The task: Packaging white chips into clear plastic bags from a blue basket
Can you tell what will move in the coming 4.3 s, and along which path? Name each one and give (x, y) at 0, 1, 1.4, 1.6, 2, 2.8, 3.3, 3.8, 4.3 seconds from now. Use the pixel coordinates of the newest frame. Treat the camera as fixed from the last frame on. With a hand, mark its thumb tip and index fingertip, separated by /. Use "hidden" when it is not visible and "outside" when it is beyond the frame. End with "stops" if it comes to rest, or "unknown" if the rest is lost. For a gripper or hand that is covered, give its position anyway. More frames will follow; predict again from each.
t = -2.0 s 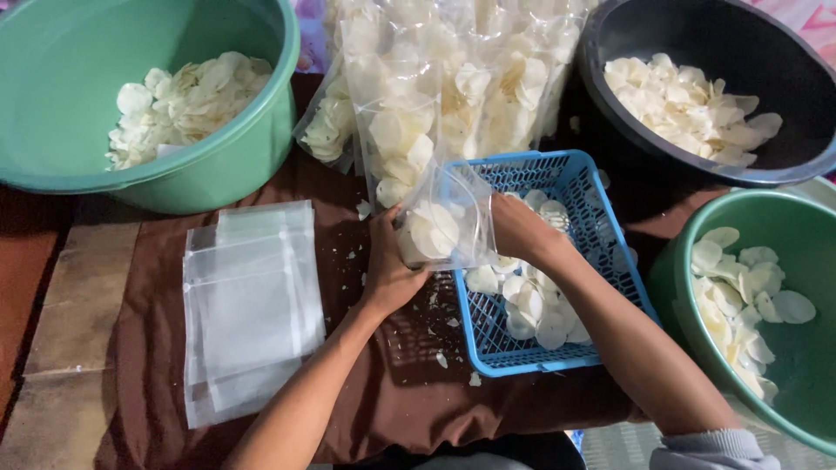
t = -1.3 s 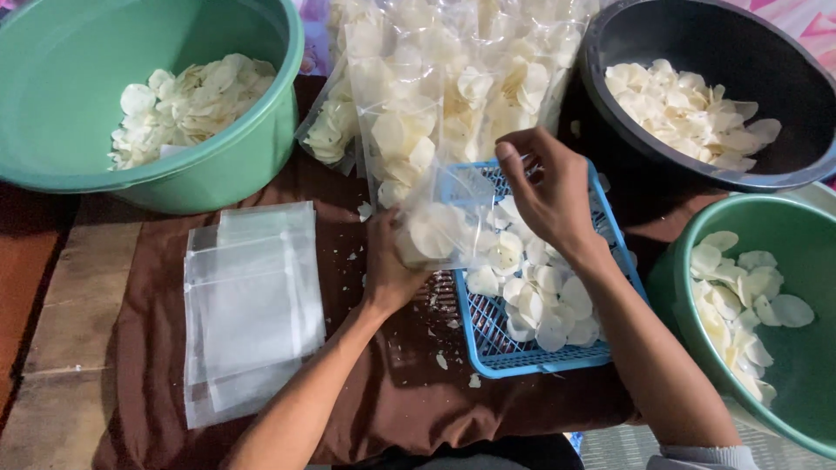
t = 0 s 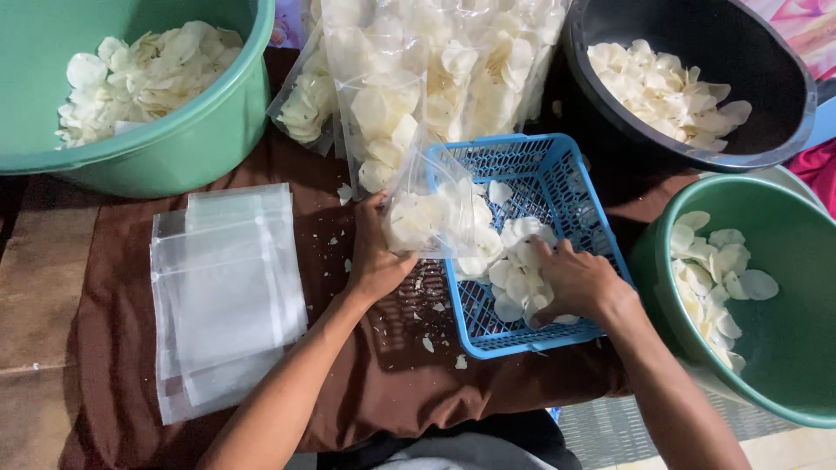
right hand: (535, 325)/(535, 240) (492, 189)/(490, 176) (490, 219)/(486, 191) (501, 198)/(496, 188) (507, 127)/(509, 116) (484, 216)/(484, 201) (483, 245)/(485, 223) (507, 131)/(515, 140) (497, 112)/(486, 161)

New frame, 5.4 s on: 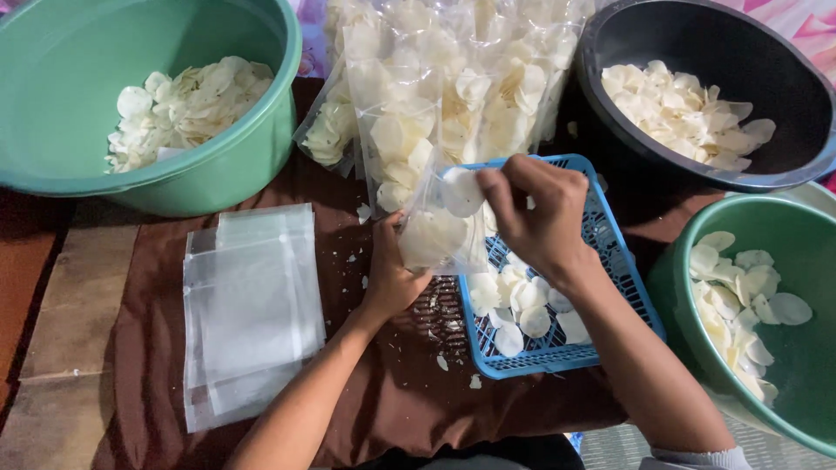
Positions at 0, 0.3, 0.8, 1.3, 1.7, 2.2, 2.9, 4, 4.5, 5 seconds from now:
right hand: (483, 162)/(509, 205) (501, 154)/(506, 195) (474, 182)/(495, 155) (472, 252)/(477, 251) (516, 150)/(516, 156) (498, 146)/(502, 175) (482, 275)/(486, 254) (493, 203)/(500, 207) (488, 231)/(496, 231) (469, 180)/(499, 204)

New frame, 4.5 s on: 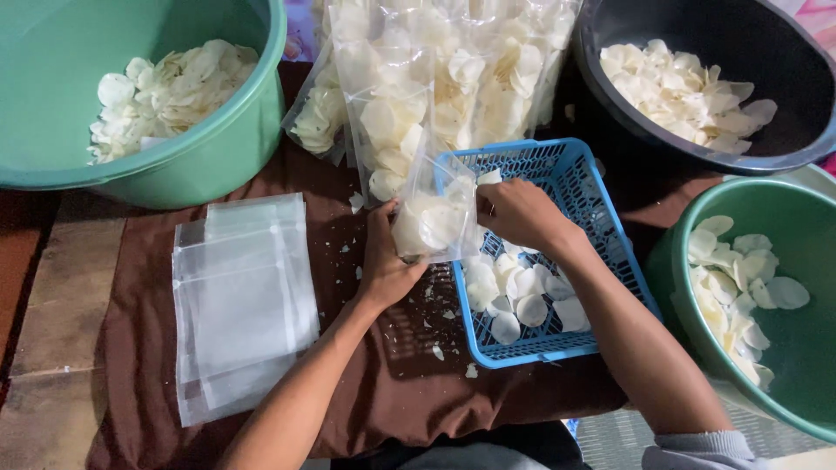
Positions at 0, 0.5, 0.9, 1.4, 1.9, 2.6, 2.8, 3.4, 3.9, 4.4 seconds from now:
right hand: (479, 215)/(488, 216) (456, 161)/(487, 186) (485, 226)/(491, 223) (485, 189)/(479, 171) (486, 135)/(481, 126) (484, 206)/(482, 201) (500, 144)/(498, 136) (483, 151)/(483, 150) (476, 229)/(474, 232) (505, 143)/(514, 116)

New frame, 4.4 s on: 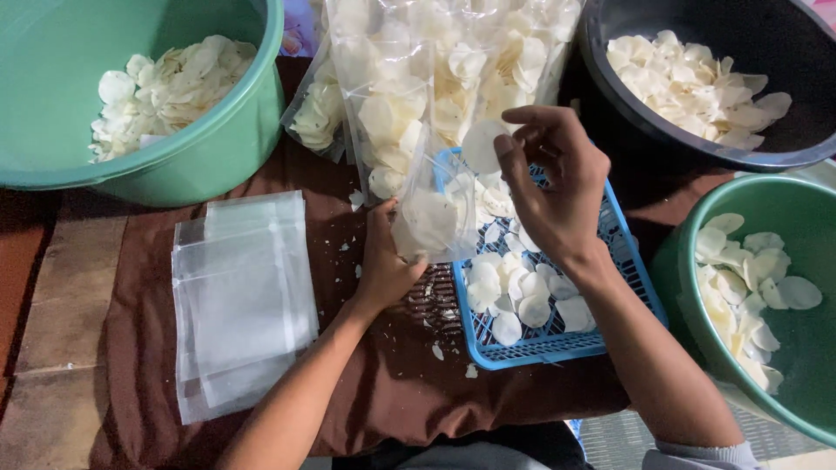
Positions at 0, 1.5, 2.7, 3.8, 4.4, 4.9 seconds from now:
right hand: (502, 137)/(512, 109) (483, 249)/(484, 232) (489, 183)/(490, 168) (442, 167)/(453, 169) (470, 221)/(473, 200) (488, 145)/(514, 93)

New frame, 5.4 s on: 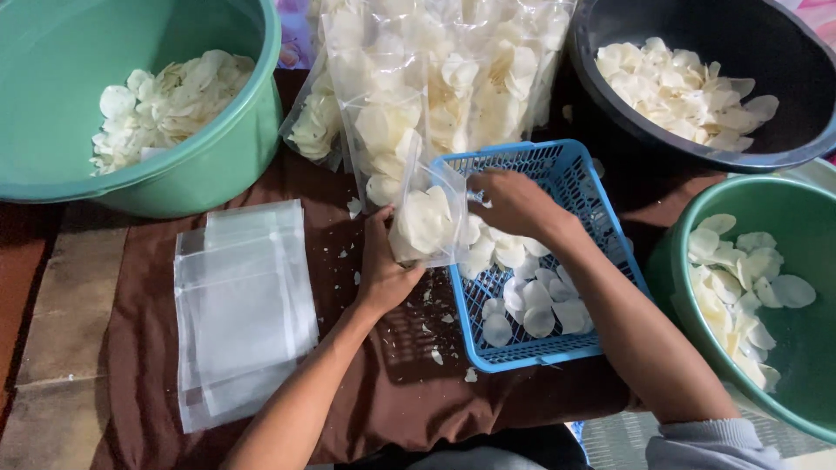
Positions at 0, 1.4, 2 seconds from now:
right hand: (468, 201)/(472, 195) (488, 173)/(492, 168) (479, 162)/(474, 154)

